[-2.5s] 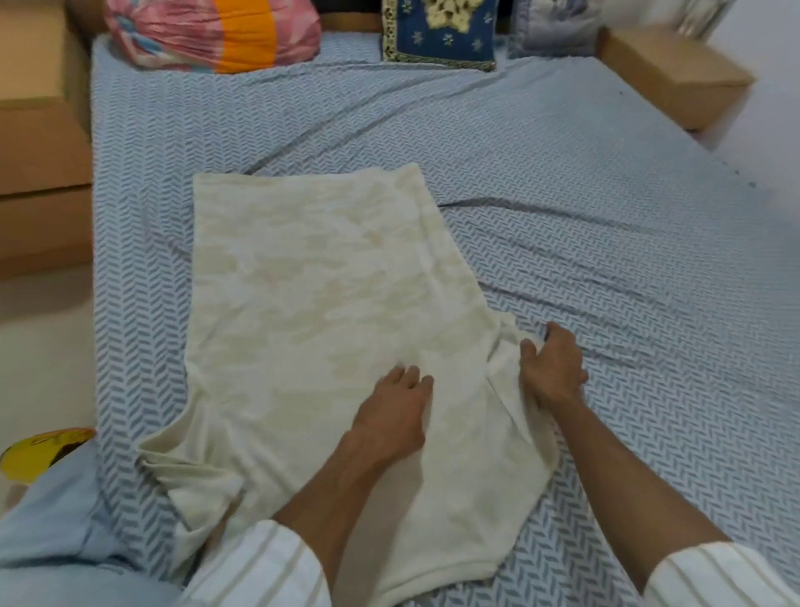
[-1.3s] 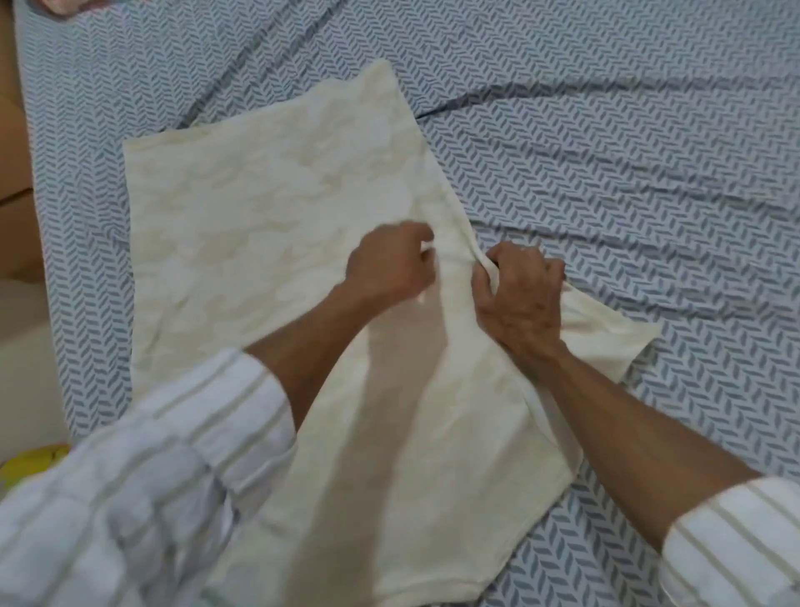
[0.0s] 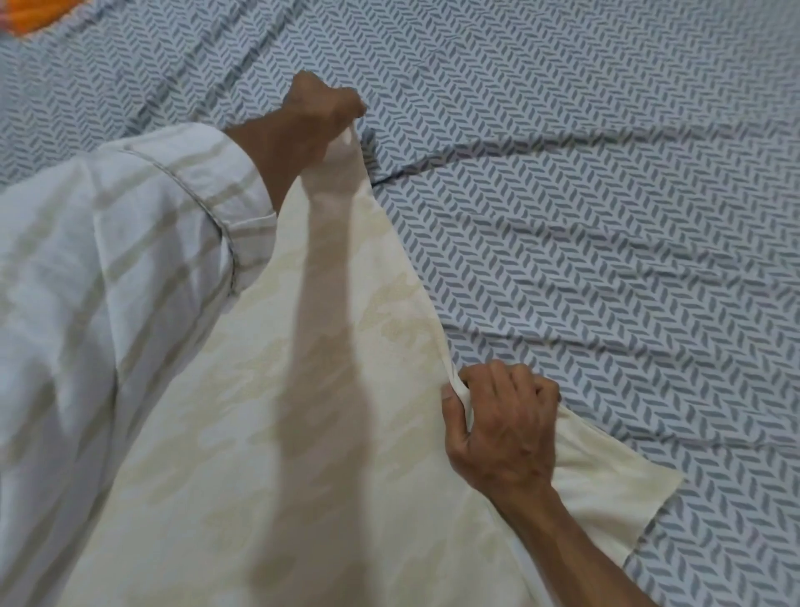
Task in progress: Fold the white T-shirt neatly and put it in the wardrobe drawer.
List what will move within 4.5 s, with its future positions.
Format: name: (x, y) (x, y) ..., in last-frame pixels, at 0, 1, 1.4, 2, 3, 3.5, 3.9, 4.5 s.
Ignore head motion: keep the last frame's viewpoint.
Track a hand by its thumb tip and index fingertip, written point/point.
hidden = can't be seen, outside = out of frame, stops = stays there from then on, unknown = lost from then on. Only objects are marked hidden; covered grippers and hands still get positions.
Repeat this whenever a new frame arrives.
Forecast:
white camouflage T-shirt: (288, 438) (303, 436) (291, 429) (247, 537) outside outside outside outside
left hand: (358, 105)/(331, 97) (355, 121)/(370, 107) (363, 153)/(377, 125) outside/(303, 587) outside outside outside outside
right hand: (454, 384)/(470, 385) (480, 378)/(493, 379) (496, 392)/(482, 345) (476, 421)/(465, 359) outside outside outside outside/(247, 590)

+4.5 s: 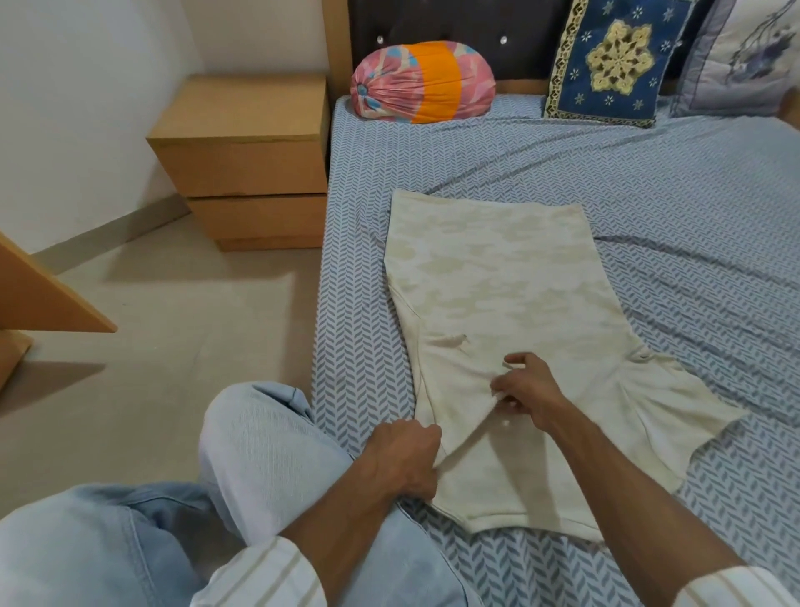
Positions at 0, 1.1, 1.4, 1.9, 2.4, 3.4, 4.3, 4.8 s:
white camouflage T-shirt: (519, 344) (522, 330) (517, 318) (528, 319) (537, 330) (538, 342) (543, 349) (545, 351)
left hand: (428, 472)/(426, 443) (409, 244)/(400, 245) (407, 204)/(390, 198) (431, 184)/(423, 177) (478, 197)/(472, 187) (469, 411)/(449, 415) (468, 507)/(463, 486) (479, 482)/(458, 503)
right hand: (492, 385)/(501, 360) (433, 330)/(442, 331) (433, 329)/(439, 321) (475, 305)/(481, 313) (498, 338)/(502, 346) (495, 350)/(512, 355) (534, 352)/(535, 356) (545, 411)/(562, 404)

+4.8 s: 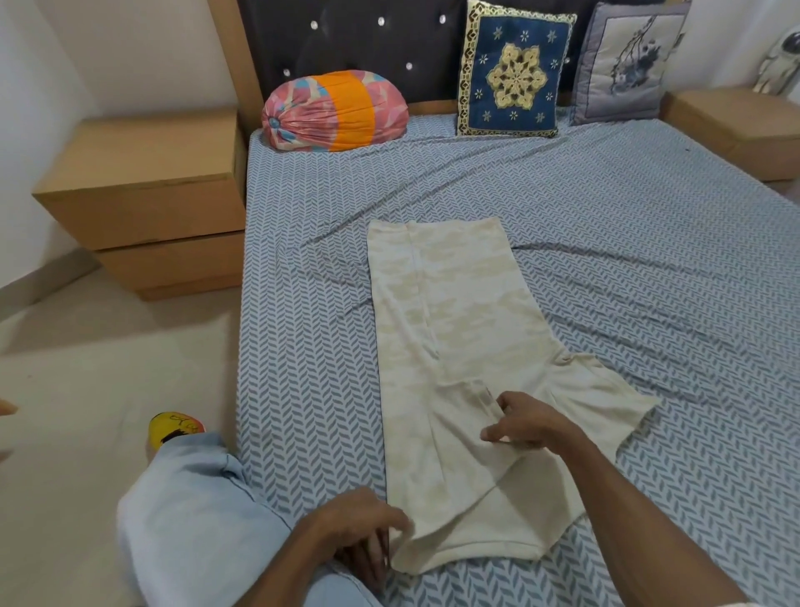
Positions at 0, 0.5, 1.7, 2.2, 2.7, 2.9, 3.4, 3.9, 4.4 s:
left hand: (413, 526)/(394, 552) (404, 537)/(380, 533) (388, 498)/(378, 505) unknown
right hand: (477, 433)/(495, 421) (439, 390)/(453, 387) (363, 281)/(380, 277) unknown

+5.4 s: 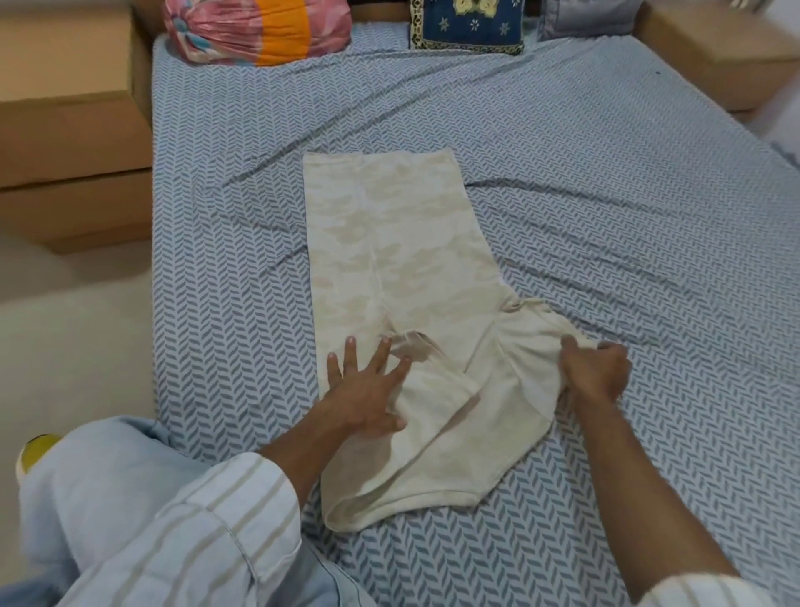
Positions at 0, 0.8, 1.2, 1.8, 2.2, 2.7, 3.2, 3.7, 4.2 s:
white camouflage T-shirt: (412, 323) (388, 324) (387, 326) (384, 325) (387, 320) (386, 317) (383, 319) (383, 320) (379, 313)
left hand: (405, 420)/(407, 353) (370, 324)/(378, 354) (376, 378)/(363, 351) (378, 342)/(364, 326) (406, 319)/(379, 320) (407, 319)/(384, 329) (398, 322)/(383, 325) (388, 327)/(375, 325) (388, 312)/(379, 318)
right hand: (562, 338)/(599, 353) (366, 402)/(367, 388) (478, 458)/(463, 400) (442, 420)/(447, 414) (426, 298)/(419, 300) (411, 194)/(430, 192) (376, 144)/(381, 147) (354, 166)/(352, 163) (388, 291)/(388, 275)

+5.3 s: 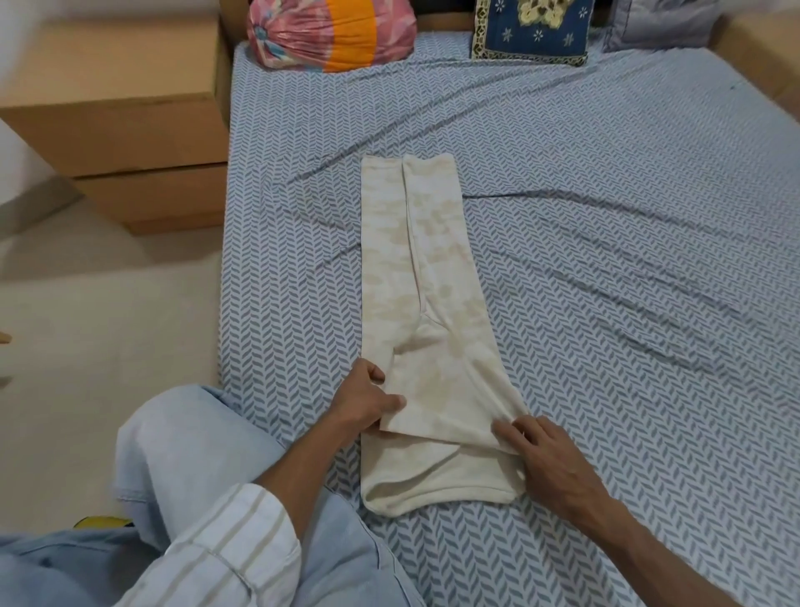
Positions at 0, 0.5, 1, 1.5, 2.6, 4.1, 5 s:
white camouflage T-shirt: (428, 325) (428, 321) (425, 320) (423, 327) (424, 301) (427, 323) (423, 319)
left hand: (406, 400)/(382, 381) (394, 409)/(383, 416) (379, 331)/(365, 355) (373, 221)/(360, 237) (373, 161)/(366, 165) (367, 277)/(361, 267) (371, 222)/(358, 232)
right hand: (528, 486)/(498, 432) (428, 348)/(420, 324) (437, 286)/(434, 275) (444, 194)/(459, 198) (440, 160)/(449, 166) (480, 274)/(488, 267) (446, 224)/(456, 231)

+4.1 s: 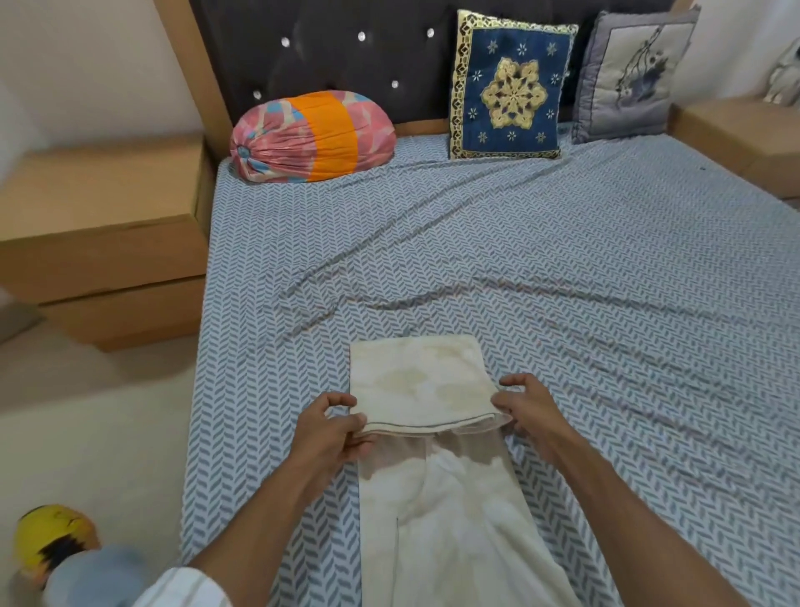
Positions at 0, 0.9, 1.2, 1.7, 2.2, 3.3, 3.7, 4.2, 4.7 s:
white camouflage T-shirt: (438, 469) (432, 457) (430, 453) (434, 453) (433, 456) outside outside outside outside
left hand: (362, 422)/(355, 409) (363, 345)/(349, 359) (362, 343)/(358, 351) (366, 348)/(365, 353) (370, 368)/(360, 366) outside outside (382, 527)/(369, 550) (420, 582)/(377, 564)
right hand: (493, 402)/(501, 390) (446, 339)/(457, 343) (448, 336)/(462, 341) (451, 345)/(458, 345) (464, 354)/(464, 350) outside (528, 569)/(540, 558) (503, 492)/(522, 503) (501, 580)/(517, 550)

